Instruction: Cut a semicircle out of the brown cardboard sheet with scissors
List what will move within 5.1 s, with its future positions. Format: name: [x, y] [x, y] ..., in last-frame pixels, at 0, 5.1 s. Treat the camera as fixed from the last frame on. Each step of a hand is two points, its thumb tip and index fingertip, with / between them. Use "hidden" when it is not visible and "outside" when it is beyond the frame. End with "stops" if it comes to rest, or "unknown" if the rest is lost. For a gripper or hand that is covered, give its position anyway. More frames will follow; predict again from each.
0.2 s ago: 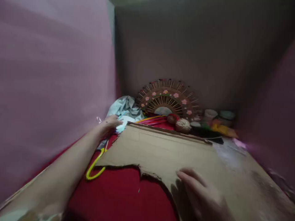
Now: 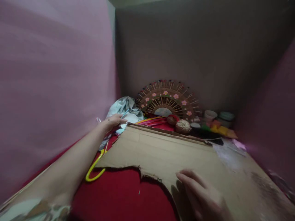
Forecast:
large brown cardboard sheet: [164, 157] [190, 114]
scissors with yellow and red handles: [100, 160] [120, 152]
right hand: [186, 186]/[178, 177] [220, 166]/[222, 165]

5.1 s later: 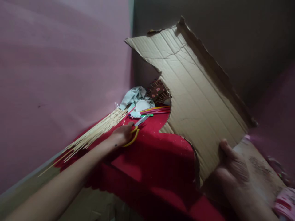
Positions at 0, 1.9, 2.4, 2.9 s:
large brown cardboard sheet: [198, 98] [200, 99] [181, 98] [210, 92]
scissors with yellow and red handles: [136, 129] hidden hidden [160, 134]
right hand: [218, 139]/[220, 138] [223, 137]/[231, 137] [223, 138]/[227, 133] [234, 140]/[234, 130]

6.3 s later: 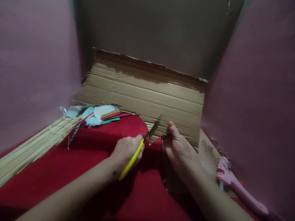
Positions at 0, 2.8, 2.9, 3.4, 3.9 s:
large brown cardboard sheet: [144, 93] [134, 114] [136, 115] [136, 118] [131, 119]
scissors with yellow and red handles: [142, 142] [136, 145] [136, 145] [137, 146] [138, 148]
left hand: [141, 144]/[140, 146] [132, 145]/[133, 149] [131, 146]/[133, 149] [131, 148]/[133, 149] [133, 153]/[133, 157]
right hand: [175, 120]/[175, 125] [166, 129]/[165, 125] [165, 129]/[163, 127] [164, 128]/[161, 132] [165, 128]/[161, 129]

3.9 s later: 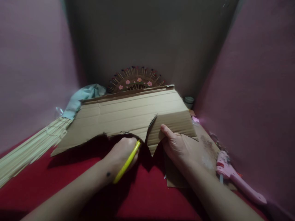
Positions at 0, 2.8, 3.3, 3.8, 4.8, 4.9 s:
large brown cardboard sheet: [129, 117] [122, 99] [138, 106] [195, 53] [186, 77] [186, 77]
scissors with yellow and red handles: [137, 145] [129, 146] [124, 135] [119, 125] [139, 140] [139, 140]
left hand: [133, 151]/[133, 154] [127, 140]/[124, 149] unknown
right hand: [165, 125]/[161, 125] [159, 128]/[158, 124] [192, 113]/[190, 106] [200, 94]/[196, 96] [164, 117]/[167, 120] [164, 117]/[167, 121]

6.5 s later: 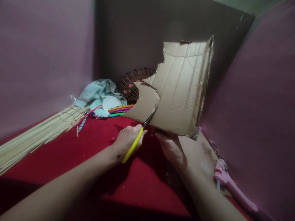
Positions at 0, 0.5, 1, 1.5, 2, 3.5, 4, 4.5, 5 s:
large brown cardboard sheet: [180, 89] [190, 96] [186, 99] [188, 103] [193, 98] [194, 98] [189, 98] [187, 99] [178, 105]
scissors with yellow and red handles: [141, 131] [138, 131] [138, 133] [139, 132] hidden [139, 129] [134, 128] stops
left hand: [142, 131]/[139, 134] [133, 131]/[134, 133] stops
right hand: [162, 131]/[165, 128] [180, 123]/[181, 119] [173, 127]/[176, 122] [172, 127]/[174, 124] [169, 128]/[172, 125] [169, 128]/[172, 124] [168, 129]/[171, 125] [170, 129]/[173, 124] [168, 130]/[170, 125]

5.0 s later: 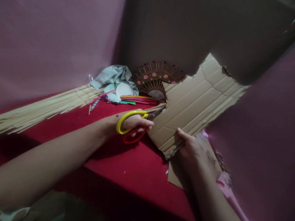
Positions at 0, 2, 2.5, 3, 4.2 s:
large brown cardboard sheet: [196, 104] [99, 67] [93, 72] [96, 74] [96, 74]
scissors with yellow and red handles: [142, 117] [150, 129] stops
curved cardboard cutout: hidden [153, 106] [153, 106] [153, 106] [182, 118]
left hand: [154, 123]/[148, 131] [85, 87]/[71, 91] [60, 83]/[7, 44] [144, 109]/[143, 105] [167, 132]/[164, 131]
right hand: [177, 129]/[180, 124] [172, 132]/[167, 129] [169, 133]/[165, 132] [165, 133]/[163, 133] [172, 128]/[169, 127]

